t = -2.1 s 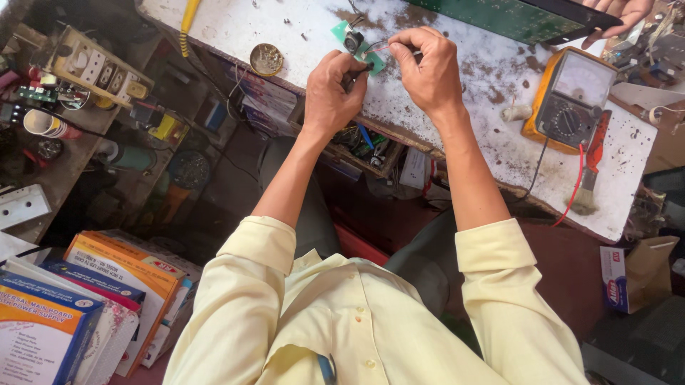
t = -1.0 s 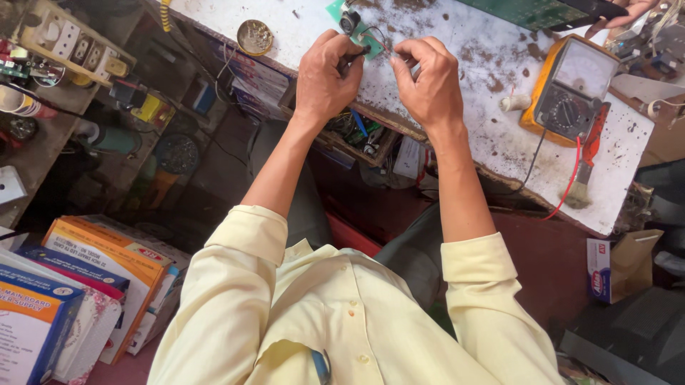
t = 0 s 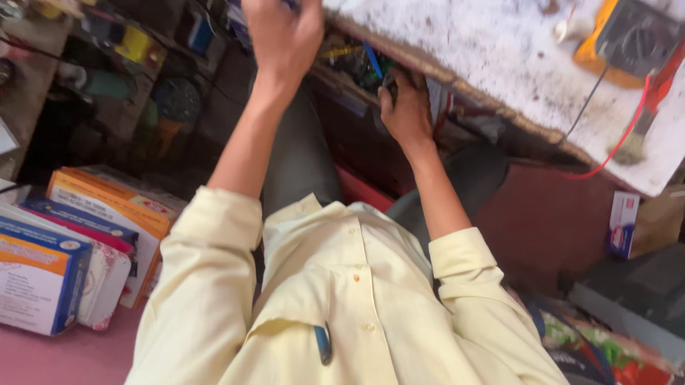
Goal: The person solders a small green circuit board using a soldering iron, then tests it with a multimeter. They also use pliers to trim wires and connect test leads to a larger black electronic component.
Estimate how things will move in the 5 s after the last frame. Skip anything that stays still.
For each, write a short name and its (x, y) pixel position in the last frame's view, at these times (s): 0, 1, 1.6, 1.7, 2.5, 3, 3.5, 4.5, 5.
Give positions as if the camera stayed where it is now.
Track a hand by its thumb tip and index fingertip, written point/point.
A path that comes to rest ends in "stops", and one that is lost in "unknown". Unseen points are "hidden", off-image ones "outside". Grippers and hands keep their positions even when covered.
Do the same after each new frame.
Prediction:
blue-handled cutting pliers: (374, 61) (402, 145) (411, 150) (406, 152) (398, 162) (397, 164) outside outside outside
right hand: (381, 93)/(392, 69) (396, 164)/(397, 135) (399, 171)/(399, 142) (395, 172)/(394, 143) (384, 176)/(382, 147) (379, 180)/(378, 148) (497, 28)/outside (503, 26)/outside (494, 21)/outside

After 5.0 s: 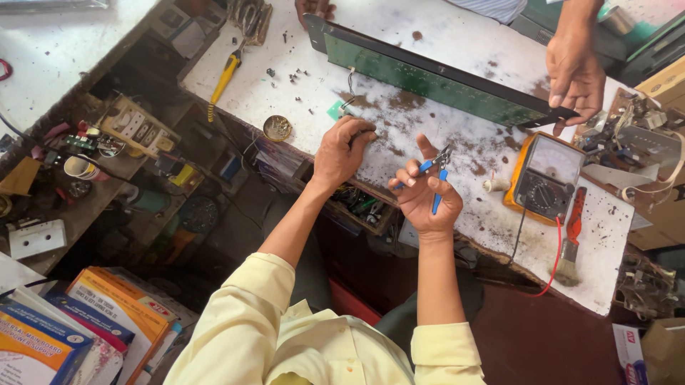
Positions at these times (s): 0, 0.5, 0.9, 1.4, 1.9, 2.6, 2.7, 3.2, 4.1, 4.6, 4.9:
small green circuit board: (345, 113) (346, 115) (349, 117) (346, 116) (344, 116) (344, 114) (343, 112) (338, 109) (340, 120) (341, 124) (343, 127)
blue-handled cutting pliers: (437, 171) (435, 168) (437, 175) (433, 174) (430, 174) (419, 169) (420, 168) (412, 166) (385, 119) (381, 126) (374, 126)
left hand: (372, 132)/(369, 126) (369, 130)/(370, 125) (373, 132)/(369, 127) (373, 134)/(369, 128) (372, 134)/(368, 128) (366, 128)/(363, 126) (367, 128)/(363, 126) (362, 128)/(360, 123) (354, 139)/(354, 115) (350, 131)/(340, 103) (345, 127)/(337, 96)
right hand: (434, 183)/(420, 136) (434, 184)/(418, 141) (436, 188)/(422, 146) (435, 186)/(420, 144) (432, 182)/(421, 141) (420, 178)/(410, 142) (419, 177)/(410, 142) (410, 176)/(402, 142) (370, 122)/(370, 104) (362, 125)/(365, 103) (358, 126)/(358, 100)

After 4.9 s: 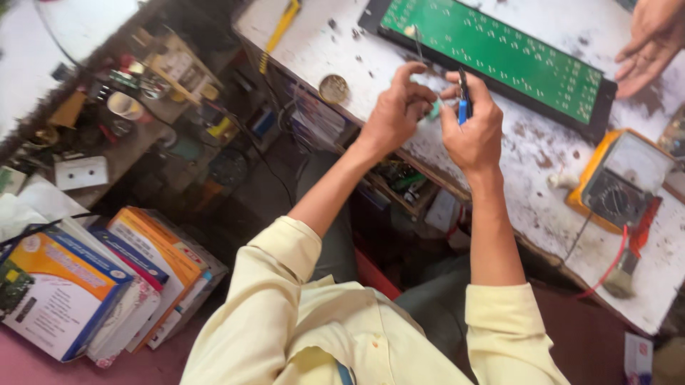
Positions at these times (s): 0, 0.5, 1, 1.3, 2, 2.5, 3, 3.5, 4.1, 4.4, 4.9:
blue-handled cutting pliers: (463, 105) (460, 101) (472, 100) (481, 105) (470, 107) (463, 136) (448, 128) (449, 129) (489, 137) (458, 125) (492, 102)
left hand: (423, 103)/(423, 66) (431, 107)/(428, 58) (442, 109)/(435, 67) (438, 109)/(442, 104) (439, 108)/(436, 105) (435, 102)/(436, 101) (436, 105)/(435, 101) (435, 105)/(436, 103) (431, 108)/(437, 99) (436, 117)/(449, 101) (439, 115)/(448, 97)
right hand: (444, 103)/(453, 74) (440, 99)/(445, 76) (452, 99)/(459, 81) (464, 101)/(475, 87) (451, 102)/(459, 92) (453, 133)/(465, 113) (435, 124)/(447, 105) (441, 124)/(448, 106) (471, 136)/(479, 123) (453, 120)/(458, 110) (474, 97)/(476, 90)

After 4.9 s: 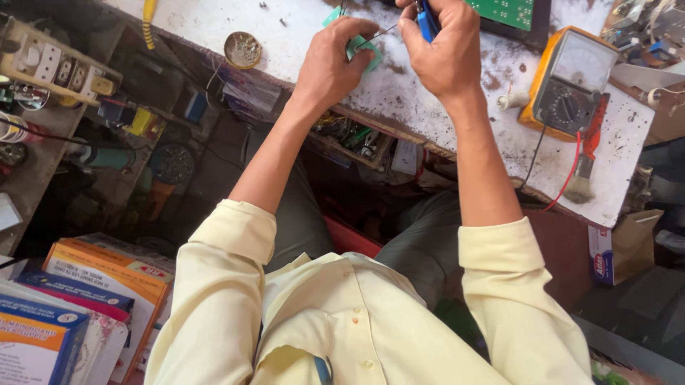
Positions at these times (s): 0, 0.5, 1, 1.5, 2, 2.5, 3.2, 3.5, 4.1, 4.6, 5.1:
blue-handled cutting pliers: (425, 21) (413, 15) (457, 34) (413, 73) (405, 73) (412, 73) (588, 163) (660, 201) outside stops
red test probe with lead: (569, 174) (569, 174) (569, 174) (569, 174) (569, 174) (569, 174) (569, 174) (569, 174) (553, 222) (513, 273) (563, 302)
black test probe with lead: (534, 156) (534, 156) (534, 156) (534, 156) (534, 156) (534, 156) (534, 156) (534, 156) (534, 156) (534, 156) (493, 224)
left hand: (371, 52)/(376, 27) (374, 39)/(373, 29) (380, 37)/(387, 30) (387, 37)/(394, 28) (387, 44)/(392, 33) (386, 44)/(391, 35) (351, 73)/(343, 22) (266, 98)/(254, 84) (448, 214)/(459, 202) (444, 228)/(457, 216) (498, 234)/(497, 215)
right hand: (403, 20)/(403, 10) (393, 16)/(397, 14) (430, 31)/(433, 17) (392, 69)/(397, 44) (392, 68)/(390, 52) (401, 64)/(397, 50) (558, 160)/(550, 149) (618, 192)/(641, 190) (514, 216)/(542, 214) (494, 254)/(492, 264) (554, 295)/(558, 292)

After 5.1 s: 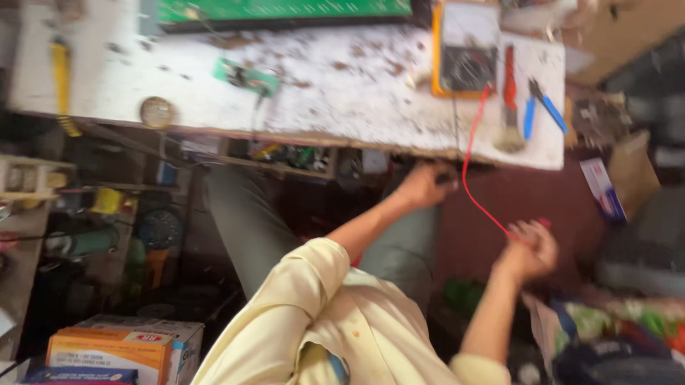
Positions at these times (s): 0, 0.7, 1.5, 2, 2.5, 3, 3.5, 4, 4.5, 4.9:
red test probe with lead: (530, 230) (402, 106) (381, 94) (457, 22) (482, 36) (464, 31) (483, 39) outside outside outside
black test probe with lead: (443, 178) (259, 222) (173, 73) (254, 2) outside outside outside outside stops
left hand: (455, 185)/(449, 167) (271, 220)/(270, 217) (171, 89)/(176, 59) (254, 13)/outside outside outside outside outside outside outside
right hand: (534, 224)/(538, 220) (389, 132)/(396, 118) (387, 143)/(383, 144) (479, 60)/(475, 26) (435, 61)/(458, 65) (438, 77)/(449, 54) (454, 64)/(465, 67) outside outside outside

